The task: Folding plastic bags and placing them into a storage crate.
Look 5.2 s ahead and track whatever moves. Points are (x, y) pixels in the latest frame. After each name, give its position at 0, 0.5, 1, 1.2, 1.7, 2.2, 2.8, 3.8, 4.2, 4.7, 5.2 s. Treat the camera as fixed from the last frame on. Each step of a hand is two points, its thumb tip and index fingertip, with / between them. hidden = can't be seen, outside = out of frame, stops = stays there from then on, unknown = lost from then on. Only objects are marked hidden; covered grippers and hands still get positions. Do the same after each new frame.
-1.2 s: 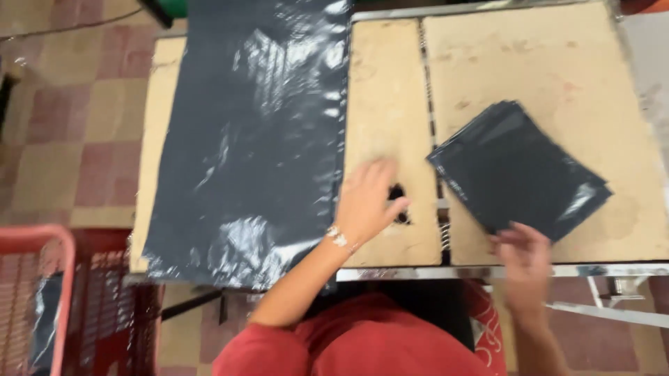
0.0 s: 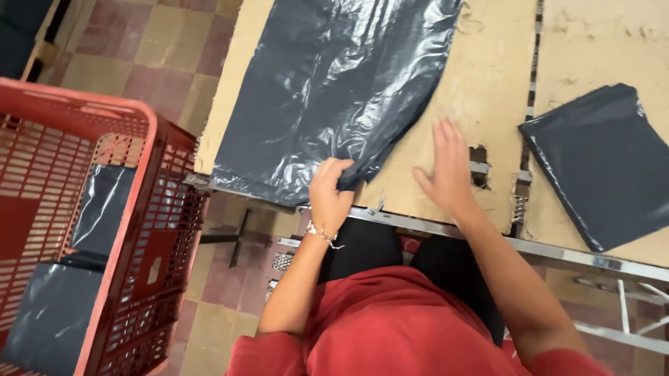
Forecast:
black plastic bag: (350, 68) (374, 49) (400, 158) (389, 102) (388, 78) (398, 74) (401, 69) (396, 117) (400, 108) (417, 101) (425, 87)
left hand: (351, 180)/(358, 170) (287, 216)/(283, 174) (227, 235)/(238, 222) outside/(215, 17) (308, 91)/(301, 95) (422, 65)/(412, 27) (355, 11)/(374, 23) (420, 44)/(425, 39) (337, 49)/(336, 50) (381, 77)/(376, 46) (335, 151)/(332, 141)
right hand: (416, 167)/(432, 121) (421, 144)/(406, 155) (523, 244)/(491, 245) (534, 106)/(527, 93) (462, 14)/(481, 3) outside outside (456, 61)/(460, 51) (472, 44)/(479, 35) (386, 71)/(391, 45) (386, 154)/(393, 104)

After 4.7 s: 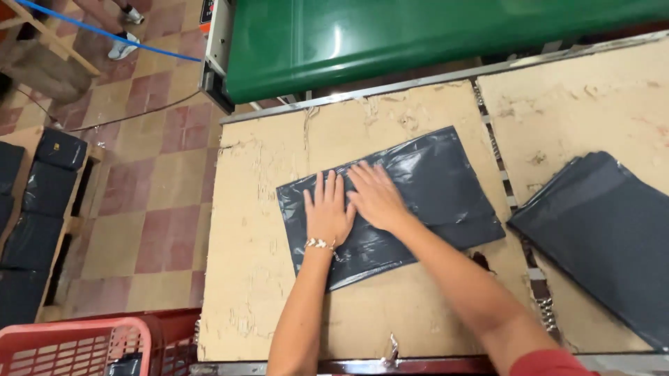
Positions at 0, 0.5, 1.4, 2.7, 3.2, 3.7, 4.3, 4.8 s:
black plastic bag: (392, 204) (393, 197) (410, 226) (653, 226) hidden hidden hidden hidden
stack of folded black plastic bags: (606, 240) (606, 240) (606, 240) (597, 229) (597, 224) (361, 243) outside outside
left hand: (350, 198)/(336, 172) (328, 281)/(323, 271) (358, 212)/(342, 221) (598, 193)/(576, 149) (592, 187)/(559, 183) (274, 326)/(250, 315) outside outside
right hand: (352, 191)/(349, 168) (377, 273)/(367, 225) (447, 268)/(449, 258) (638, 267)/outside (594, 273)/(639, 231) (355, 271)/(352, 224) outside outside

